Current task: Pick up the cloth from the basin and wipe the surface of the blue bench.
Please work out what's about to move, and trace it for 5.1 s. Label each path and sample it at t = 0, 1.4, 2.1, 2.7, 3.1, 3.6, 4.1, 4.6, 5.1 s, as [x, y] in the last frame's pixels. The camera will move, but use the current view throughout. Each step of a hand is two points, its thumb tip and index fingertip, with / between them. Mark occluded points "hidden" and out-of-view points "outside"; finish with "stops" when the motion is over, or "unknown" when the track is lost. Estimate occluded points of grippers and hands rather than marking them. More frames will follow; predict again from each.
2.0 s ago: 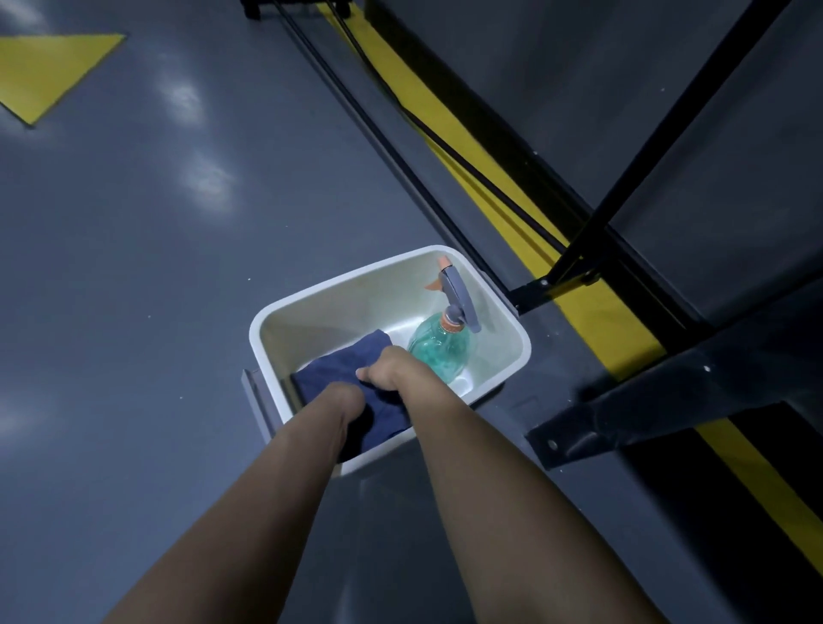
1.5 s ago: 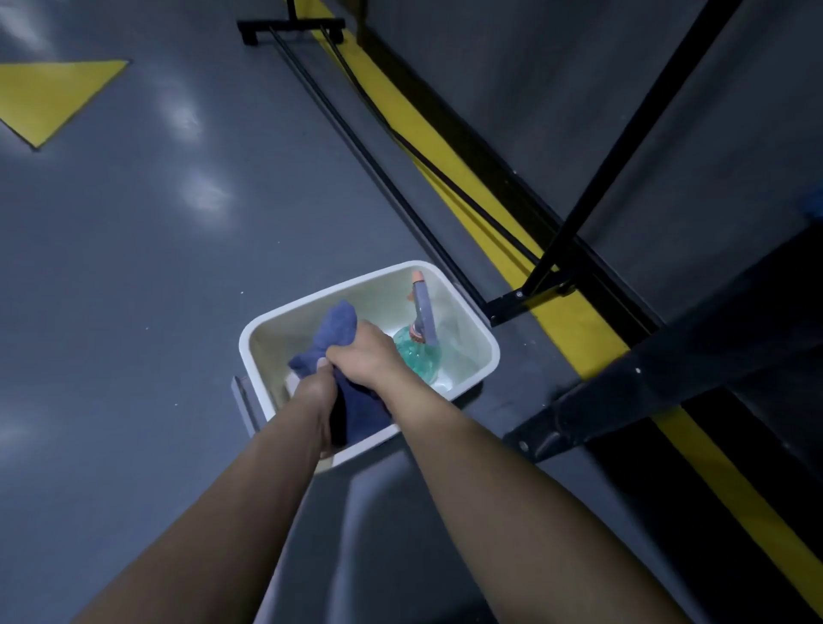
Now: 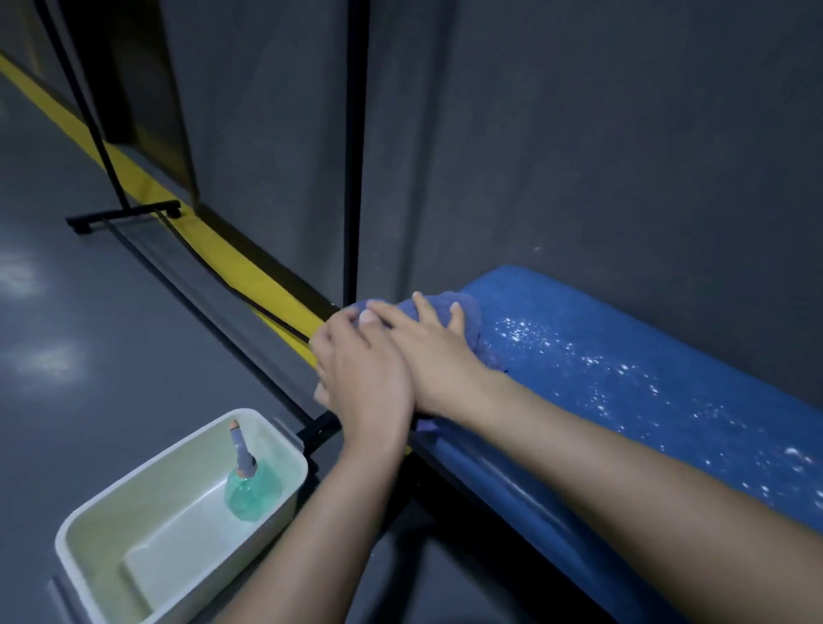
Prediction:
purple-blue cloth: [424, 328] [472, 343] [518, 334] [600, 323] [553, 364] [575, 458] [634, 331] [610, 342] [483, 361]
left hand: [358, 313]/[361, 307] [418, 333]/[393, 295] [533, 402]/[494, 377] [520, 405]/[480, 415] [517, 398]/[485, 344] [566, 388]/[521, 330] [605, 448]/[562, 426] [579, 407]/[570, 350] [444, 388]/[427, 334]
right hand: [362, 367]/[346, 314] [430, 329]/[447, 323] [542, 340]/[513, 308] [610, 326]/[591, 315] [554, 373]/[531, 365] [614, 470]/[554, 448] [661, 344]/[631, 317] [602, 344]/[585, 330] [450, 364]/[433, 341]

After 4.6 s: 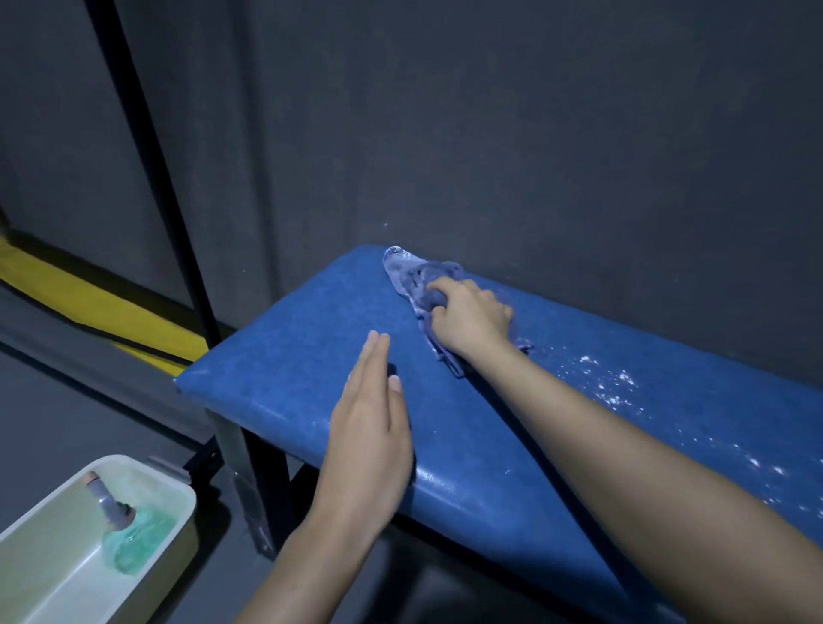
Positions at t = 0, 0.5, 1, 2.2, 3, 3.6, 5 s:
purple-blue cloth: [440, 301] [318, 344] [459, 374] [620, 373] [576, 410] outside [472, 340]
left hand: [394, 367]/[386, 317] [256, 383]/[241, 332] [481, 400]/[438, 323] [514, 420]/[504, 393] [579, 429]/[565, 386] [691, 497]/[645, 431] [523, 481]/[519, 448]
right hand: [436, 304]/[424, 294] [285, 355]/[269, 336] [464, 393]/[442, 367] [593, 361]/[584, 348] [563, 433]/[557, 412] outside [422, 364]/[422, 351]

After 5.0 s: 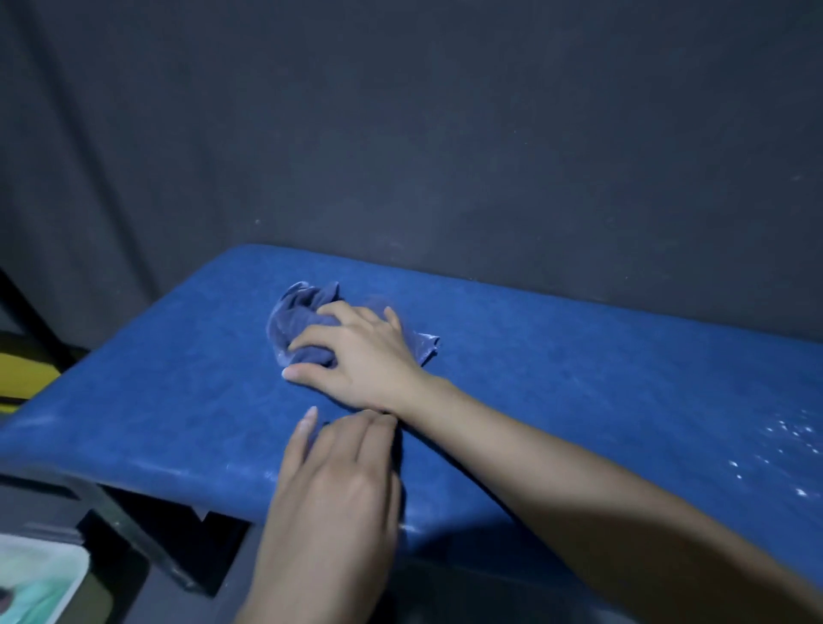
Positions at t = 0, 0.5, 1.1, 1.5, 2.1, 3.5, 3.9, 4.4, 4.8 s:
purple-blue cloth: [337, 332] [422, 430] [733, 408] outside [786, 420] outside outside outside outside
left hand: [380, 468]/[387, 433] [361, 417]/[337, 353] outside/[566, 517] [714, 585]/[658, 431] [797, 542]/[723, 437] [733, 436]/[700, 469] [799, 511]/[778, 420] outside/[750, 456] outside
right hand: [282, 368]/[288, 353] [394, 484]/[392, 469] [709, 409]/[715, 397] outside [764, 417]/[753, 401] outside outside outside outside

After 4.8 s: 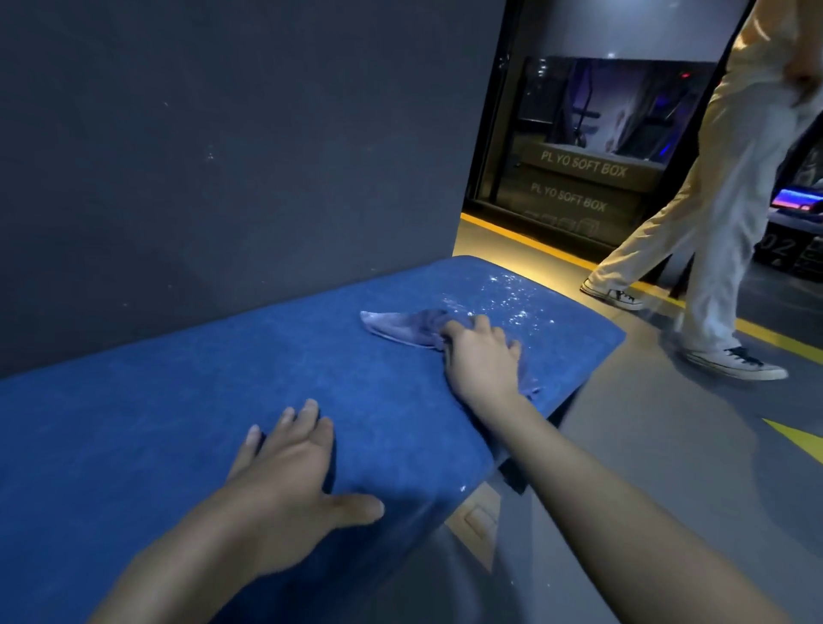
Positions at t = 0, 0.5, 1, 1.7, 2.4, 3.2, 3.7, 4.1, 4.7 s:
purple-blue cloth: [444, 338] [464, 356] [437, 415] [478, 354] [461, 308] [457, 284] [453, 275] [460, 260] [556, 291]
left hand: [377, 484]/[326, 390] [401, 521]/[351, 418] [398, 521]/[352, 438] [458, 419]/[415, 350] [442, 385]/[413, 345] [436, 379]/[404, 315] [405, 363]/[403, 312] [465, 343]/[432, 300] [466, 342]/[434, 299]
right hand: [456, 344]/[445, 328] [474, 355]/[465, 342] [421, 425]/[419, 398] [474, 345]/[470, 330] [453, 307]/[449, 301] [449, 283]/[449, 276] [452, 281]/[446, 269] [467, 262]/[456, 255] [557, 292]/[557, 292]

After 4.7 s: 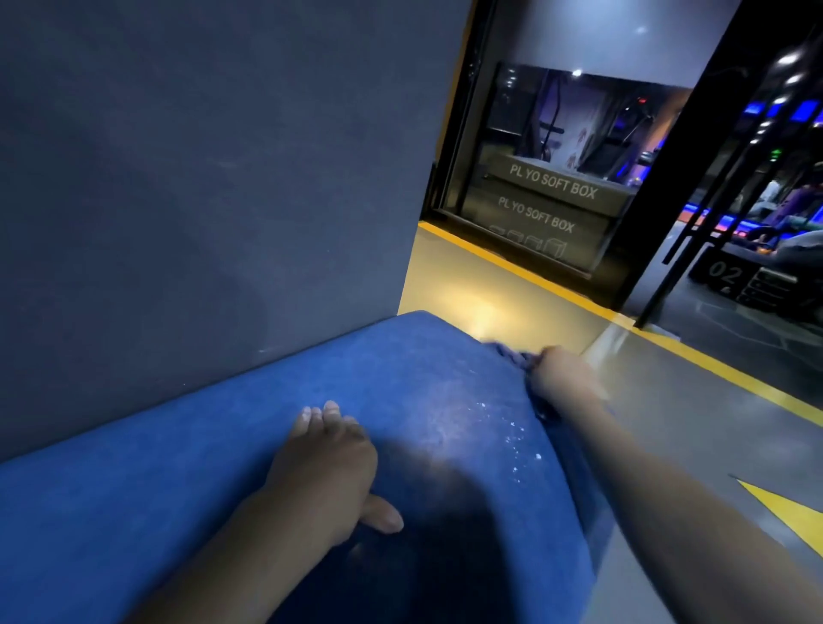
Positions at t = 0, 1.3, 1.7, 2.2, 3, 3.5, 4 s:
purple-blue cloth: [538, 376] [619, 450] [602, 481] [556, 423] [276, 433] [279, 446] [308, 558]
left hand: [398, 504]/[354, 407] [397, 505]/[340, 432] [396, 503]/[345, 418] unknown
right hand: [539, 379]/[539, 376] [609, 412]/[593, 405] [610, 467]/[600, 457] [501, 387]/[500, 375] [224, 472]/[213, 421] [223, 464]/[220, 431] [268, 608]/[244, 575]

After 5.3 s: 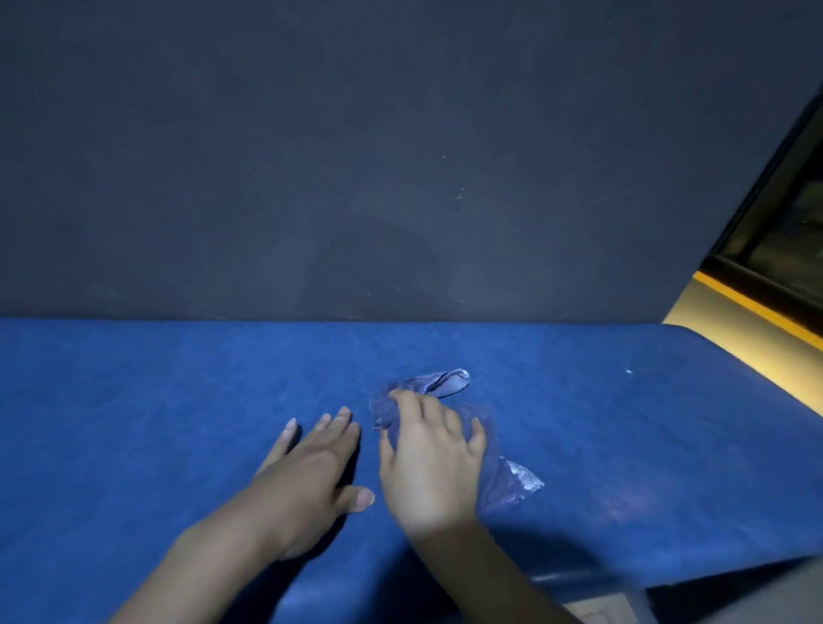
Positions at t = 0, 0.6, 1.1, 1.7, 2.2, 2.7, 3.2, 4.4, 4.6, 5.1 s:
purple-blue cloth: [447, 431] [691, 423] [630, 373] [459, 473] [403, 375] [198, 365] outside outside outside outside
left hand: [373, 480]/[361, 404] [373, 473]/[362, 403] [373, 474]/[364, 402] [373, 476]/[364, 408] [174, 457]/[139, 402] [1, 470]/outside outside outside outside outside
right hand: [374, 477]/[391, 429] [675, 399]/[696, 391] [600, 351]/[598, 340] [395, 475]/[392, 447] [353, 350]/[361, 335] [129, 349]/[146, 330] outside unknown

